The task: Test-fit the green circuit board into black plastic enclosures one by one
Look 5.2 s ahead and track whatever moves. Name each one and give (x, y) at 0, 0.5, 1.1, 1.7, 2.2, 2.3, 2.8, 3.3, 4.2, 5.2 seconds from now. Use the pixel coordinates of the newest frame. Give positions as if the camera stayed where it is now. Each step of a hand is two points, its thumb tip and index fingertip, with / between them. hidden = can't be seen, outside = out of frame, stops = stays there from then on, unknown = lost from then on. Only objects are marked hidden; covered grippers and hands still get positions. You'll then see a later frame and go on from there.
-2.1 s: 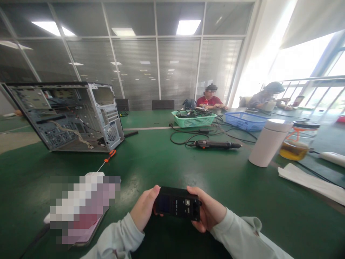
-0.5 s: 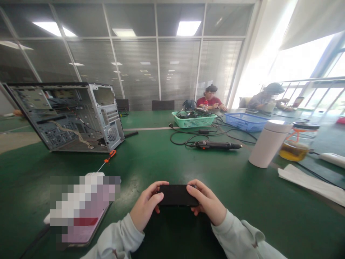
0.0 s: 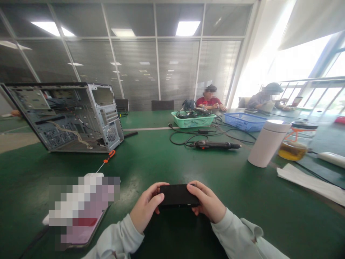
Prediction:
black plastic enclosure: (178, 196) (179, 196) (178, 191) (180, 195) (182, 202) (182, 204) (181, 209) (180, 212) (182, 183) (191, 189)
green circuit board with display: hidden hidden (177, 188) (177, 191) (177, 192) (175, 194) (171, 204) (156, 185) (149, 180) (155, 183)
left hand: (164, 194)/(169, 187) (165, 194)/(169, 186) (167, 202)/(168, 185) (169, 197)/(168, 190) (168, 193)/(168, 191) (167, 190)/(166, 191) (163, 196)/(173, 198) (153, 179)/(158, 187) (146, 177)/(158, 180) (150, 177)/(160, 184)
right hand: (186, 185)/(187, 190) (186, 185)/(187, 191) (187, 191)/(186, 178) (182, 199)/(184, 184) (182, 196)/(184, 188) (181, 197)/(183, 190) (180, 201)/(181, 196) (180, 199)/(180, 191) (187, 193)/(193, 179) (200, 176)/(189, 196)

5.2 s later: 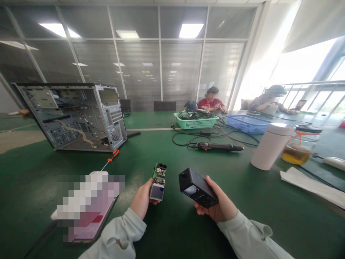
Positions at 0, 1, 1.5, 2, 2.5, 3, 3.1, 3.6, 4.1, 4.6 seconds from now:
black plastic enclosure: (197, 189) (321, 217) stops
green circuit board with display: (158, 182) (159, 183) (164, 193) (172, 209) (174, 195) (180, 204) (181, 204) (183, 203) (186, 195) (188, 193)
left hand: (155, 176)/(164, 184) (156, 176)/(164, 185) (161, 184)/(172, 195) unknown

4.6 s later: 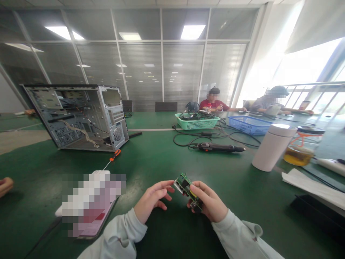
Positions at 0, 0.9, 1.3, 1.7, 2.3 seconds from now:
left hand: (167, 190)/(174, 183) (167, 189)/(174, 191) stops

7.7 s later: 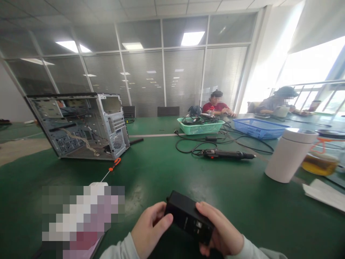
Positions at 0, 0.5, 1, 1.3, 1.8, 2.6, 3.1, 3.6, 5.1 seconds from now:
black plastic enclosure: (189, 217) (187, 211) (198, 210) (199, 214) (201, 233) (207, 202) (195, 214) (194, 216) (200, 200)
green circuit board with display: (181, 205) (183, 202) (186, 206) (187, 208) (180, 217) (164, 201) (166, 202) hidden (168, 207)
left hand: (175, 215)/(176, 218) (164, 200)/(170, 197) (171, 211)/(169, 198) (176, 217)/(175, 212) (173, 207)/(173, 208) (161, 195)/(174, 207) (163, 198)/(167, 220) unknown
right hand: (192, 201)/(195, 223) (191, 219)/(194, 208) (201, 217)/(197, 192) (199, 216)/(198, 191) (196, 213)/(191, 201) (203, 194)/(193, 209) (200, 198)/(192, 201) (207, 235)/(199, 202) (205, 193)/(197, 203)

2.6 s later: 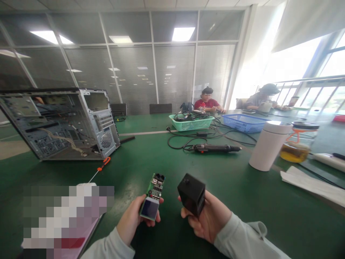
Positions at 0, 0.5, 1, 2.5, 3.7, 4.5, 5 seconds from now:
black plastic enclosure: (192, 194) (179, 206) (176, 207) (186, 192) (195, 190) outside outside
green circuit board with display: (153, 197) (155, 198) hidden (158, 203) (155, 196) (156, 195) (158, 212)
left hand: (150, 192)/(164, 202) (152, 194)/(156, 215) unknown
right hand: (191, 187)/(182, 202) (187, 191)/(181, 194) (193, 224)/(187, 195) (194, 186)/(185, 196) (207, 195)/(203, 184) unknown

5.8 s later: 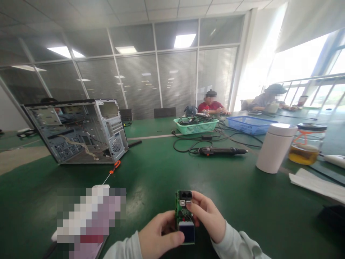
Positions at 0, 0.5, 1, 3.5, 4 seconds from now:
green circuit board with display: (185, 217) (181, 207) (181, 208) hidden hidden
left hand: (186, 236)/(196, 220) (173, 209)/(181, 213) (179, 220)/(175, 201) (168, 210)/(174, 203) (168, 210)/(174, 203)

